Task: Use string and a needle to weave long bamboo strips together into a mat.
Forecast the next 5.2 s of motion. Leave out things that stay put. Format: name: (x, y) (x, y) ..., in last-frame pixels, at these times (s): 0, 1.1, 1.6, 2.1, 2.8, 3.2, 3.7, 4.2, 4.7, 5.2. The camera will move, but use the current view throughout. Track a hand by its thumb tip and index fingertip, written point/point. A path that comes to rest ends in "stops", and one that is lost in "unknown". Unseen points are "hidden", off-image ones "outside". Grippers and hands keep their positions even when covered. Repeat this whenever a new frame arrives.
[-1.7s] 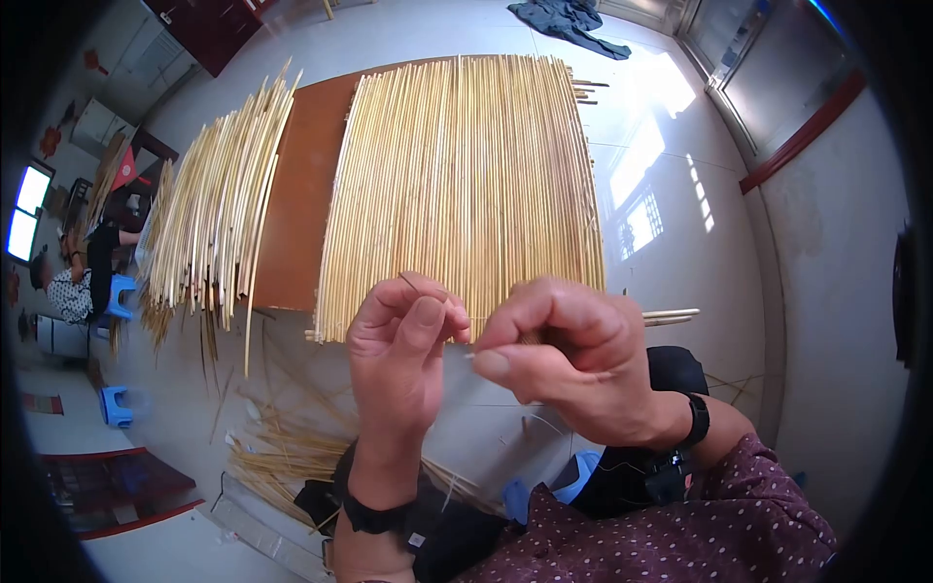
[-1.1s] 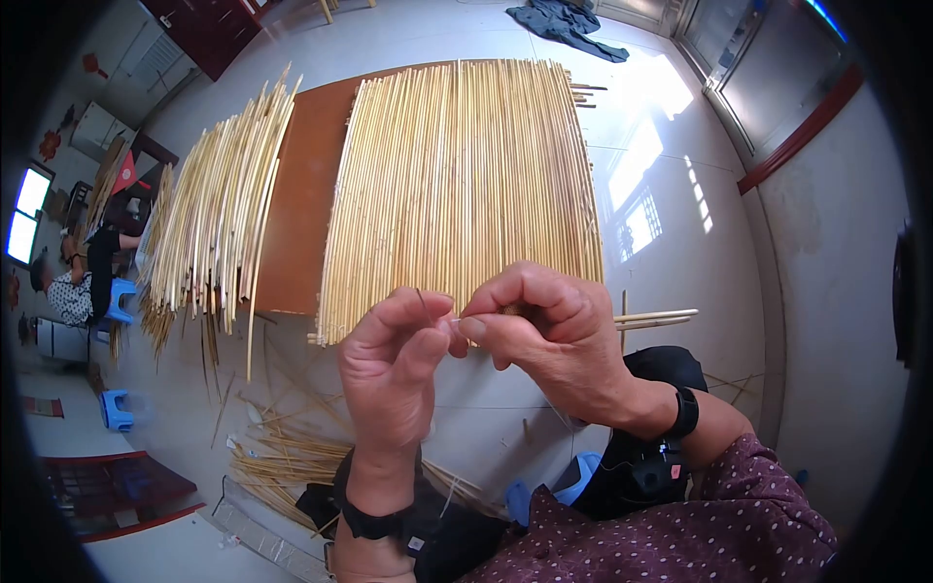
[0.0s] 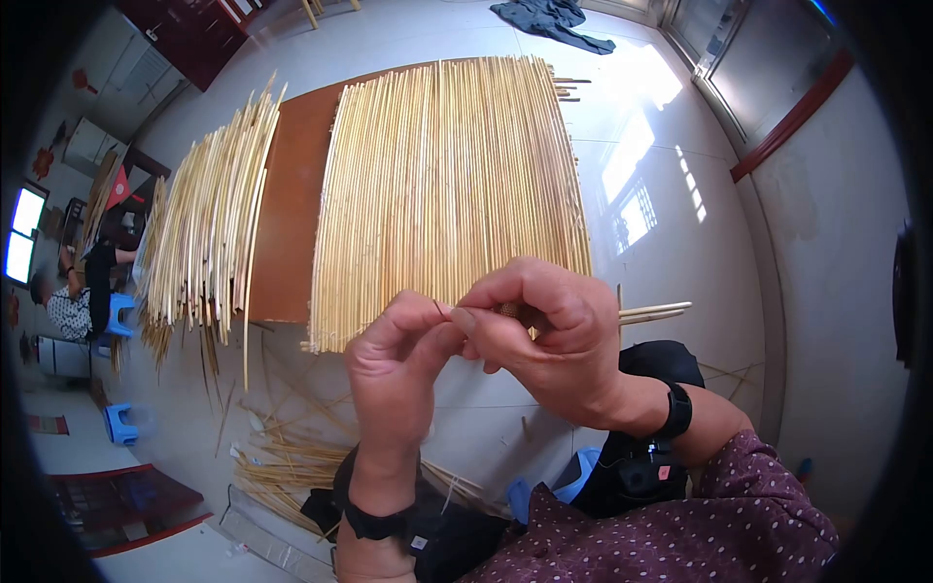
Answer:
metal sewing needle: (439, 308) (457, 314) (457, 316) (458, 316) (457, 314) (437, 302) stops
white string: (449, 309) hidden hidden hidden hidden hidden (604, 405) (592, 404) (579, 403) (585, 395)
left hand: (453, 329)/(454, 318) (474, 334)/(467, 319) (474, 335)/(466, 320) (474, 336)/(466, 321) (471, 335)/(467, 322) (444, 318)/(442, 312) (445, 312)/(444, 308) (443, 313)/(444, 305) (441, 312)/(443, 307) (449, 313)/(450, 305)
right hand: (465, 314)/(475, 310) (477, 316)/(490, 315) (476, 317)/(488, 316) (474, 320)/(489, 317) (474, 318)/(483, 315) outside/(567, 574) outside outside outside outside

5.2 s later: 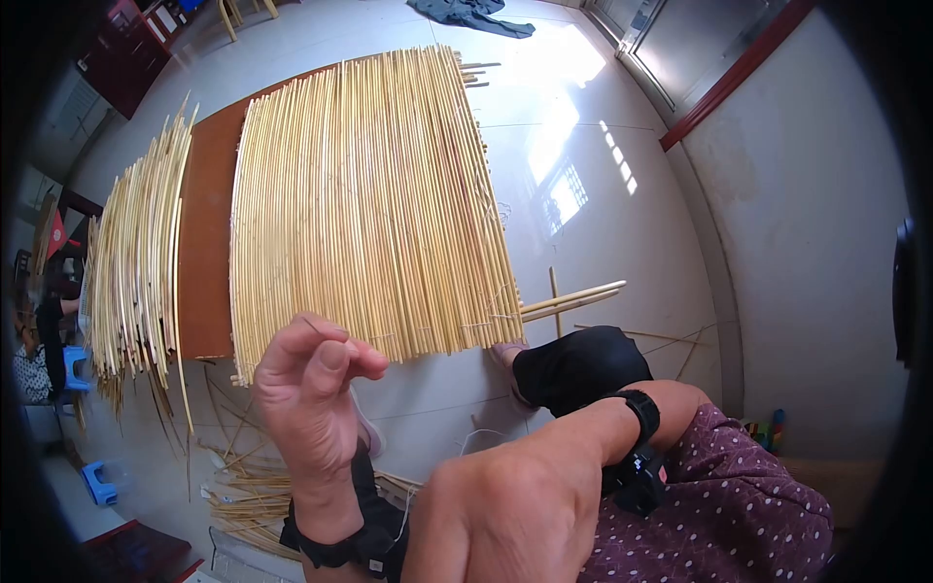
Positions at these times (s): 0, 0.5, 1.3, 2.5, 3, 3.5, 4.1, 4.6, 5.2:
metal sewing needle: (315, 328) (319, 326) (286, 342) (335, 338) (345, 342) stops
white string: (475, 434) (480, 429) (328, 363) (344, 343) hidden hidden hidden hidden hidden
left hand: (334, 343)/(336, 333) (338, 340)/(341, 334) (312, 382)/(311, 347) (356, 357)/(349, 349) (367, 363)/(361, 348) stops
right hand: outside outside (340, 367)/(346, 367) (361, 350)/(372, 341) (360, 352)/(375, 346) (356, 357)/(374, 349) (357, 357)/(375, 348) (361, 350)/(373, 349) (353, 356)/(358, 343)

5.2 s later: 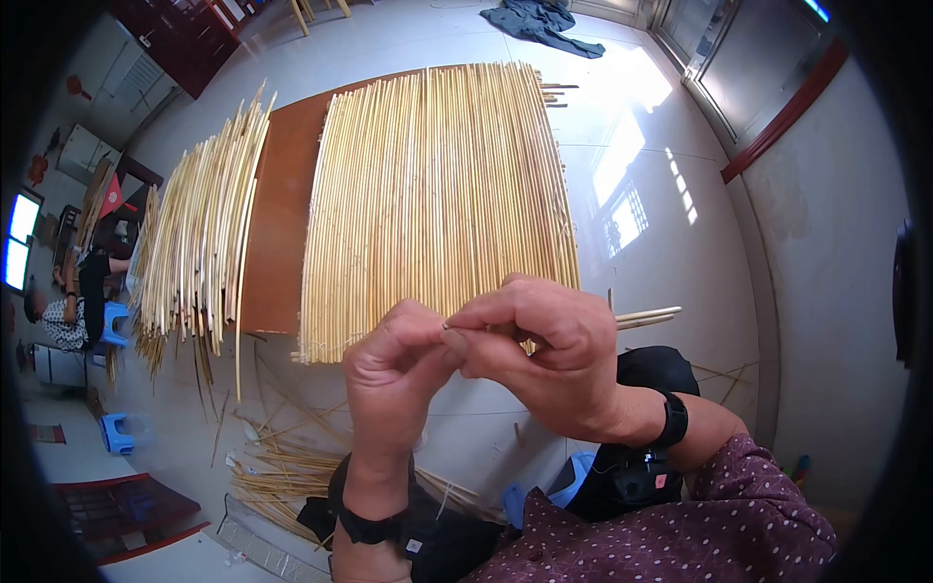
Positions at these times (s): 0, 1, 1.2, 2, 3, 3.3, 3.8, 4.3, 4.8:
bamboo strip mat: (437, 201) (437, 201) (437, 201) (437, 201) (437, 201) (437, 208) (433, 270) (457, 344) (469, 363)
metal sewing needle: (445, 326) (434, 346) (442, 344) hidden (609, 509) (607, 495) hidden hidden hidden
white string: hidden (455, 385) (535, 419) (541, 427) (618, 479) (618, 459) (684, 449) (663, 448) (663, 454)
left hand: (464, 348)/(456, 333) (428, 343)/(423, 337) (411, 327)/(413, 325) (479, 383)/(485, 385) (487, 362)/(492, 357) (497, 331)/(497, 324) (473, 438)/(470, 410) (499, 512)/(497, 488) (522, 548)/(509, 532)
right hand: (455, 337)/(463, 326) (443, 347)/(440, 355) (443, 367)/(442, 363) (654, 506)/(638, 495) (628, 498)/(628, 500) (625, 485)/(623, 488) (608, 501)/(610, 503) (601, 494)/(586, 494) (602, 492)/(584, 489)

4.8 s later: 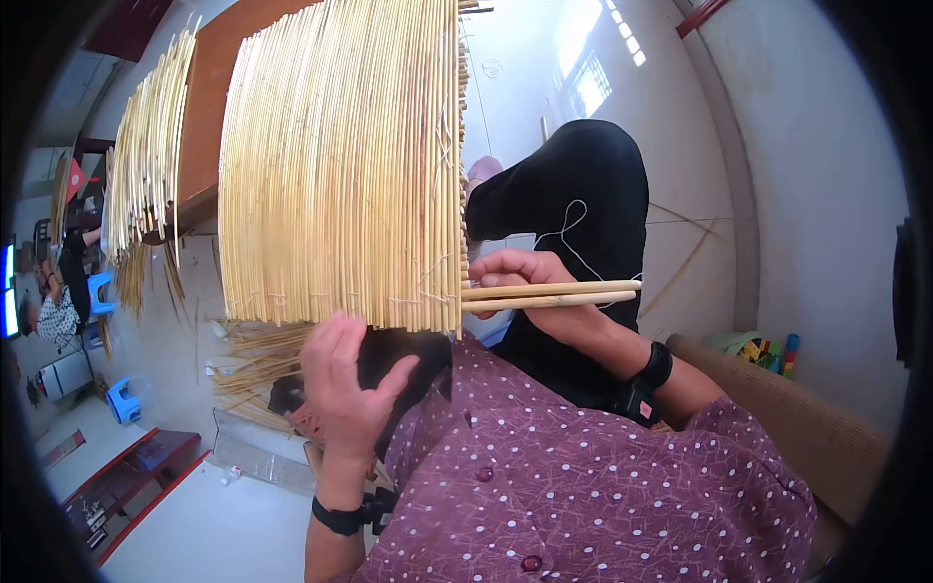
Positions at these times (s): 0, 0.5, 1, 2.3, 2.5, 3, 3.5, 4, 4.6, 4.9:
bamboo strip mat: (343, 157) (342, 156) (336, 155) (327, 177) (326, 180) (341, 172) (341, 159) (348, 170) (344, 166) (339, 165)
metal sewing needle: hidden hidden (483, 272) (553, 178) (515, 181) (400, 199) (388, 204) (392, 203) (394, 200) hidden
white string: (569, 230) (571, 229) (568, 222) (537, 276) (537, 281) (441, 174) (436, 180) (436, 182) (442, 179) (541, 273)
left hand: (401, 356)/(364, 317) (410, 293)/(425, 251) (404, 316)/(418, 281) (469, 342)/(484, 308) (479, 334)/(493, 299) (495, 327)/(510, 285) (501, 323)/(515, 289) (439, 336)/(451, 298) (401, 330)/(402, 260) (401, 309)/(402, 259)
right hand: (488, 277)/(470, 277) (484, 294)/(463, 290) (505, 264)/(497, 273) (578, 174)/(563, 183) (597, 157)/(582, 153) (442, 238)/(403, 206) (432, 239)/(395, 203) (425, 248)/(393, 206) (427, 240)/(396, 203) (519, 155)/(489, 135)

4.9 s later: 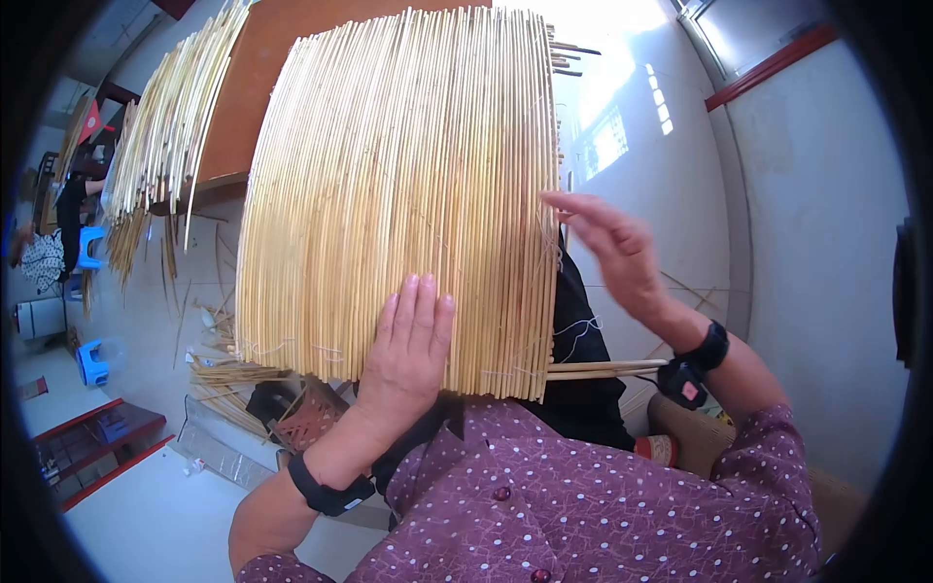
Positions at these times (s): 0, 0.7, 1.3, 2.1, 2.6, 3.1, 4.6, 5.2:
bamboo strip mat: (399, 192) (409, 197) (409, 197) (409, 197) (408, 184) (423, 187) (454, 186) (441, 188)
white string: (574, 332) (689, 340) (564, 315) (691, 190) hidden hidden (619, 315) (620, 313)
left hand: (432, 344)/(444, 297) (559, 440)/(571, 322) (290, 458)/(326, 459) (439, 378)/(420, 273) (441, 336)/(455, 295) (446, 336)/(458, 291) (467, 355)/(473, 321) (465, 355)/(468, 314)
right hand: (574, 224)/(551, 200) (688, 415)/(682, 386) (747, 202)/(740, 200) (815, 205)/(812, 203) (651, 300)/(646, 302) (646, 299)/(639, 300) (548, 294)/(531, 301) (543, 297)/(524, 306)

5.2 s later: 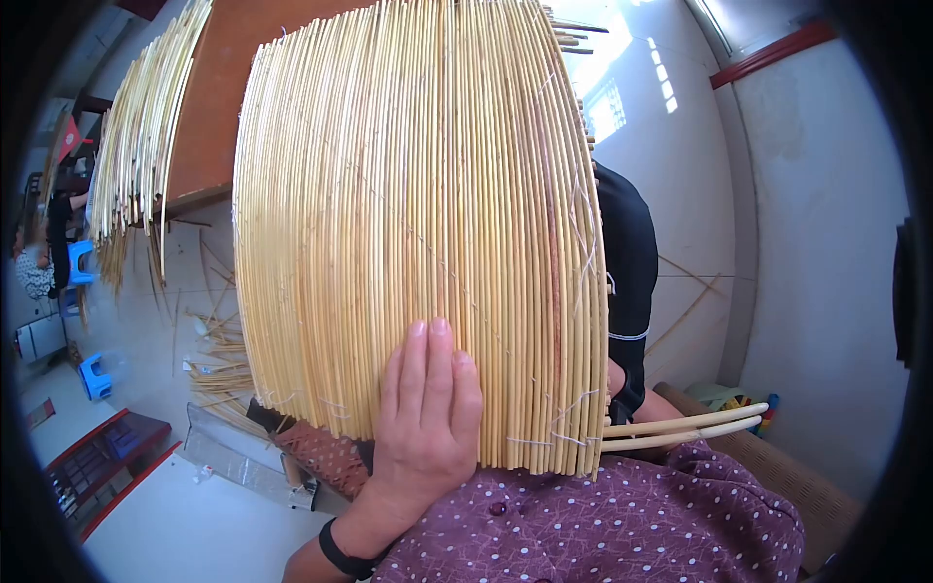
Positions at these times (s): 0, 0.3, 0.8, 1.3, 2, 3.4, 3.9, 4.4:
bamboo strip mat: (415, 222) (409, 227) (424, 242) (419, 196) (402, 231) hidden hidden (382, 230)
white string: (627, 337) (624, 330) (624, 332) (639, 337) (721, 496) (595, 380) stops
left hand: (458, 395)/(459, 353) (449, 396)/(454, 343) (451, 399)/(451, 340) (433, 426)/(406, 309) (459, 380)/(459, 328) unknown
right hand: (542, 319)/(522, 328) (541, 322)/(519, 331) (550, 313)/(525, 323) (528, 312)/(516, 313) (751, 451)/(746, 449) (499, 279)/(505, 274) unknown

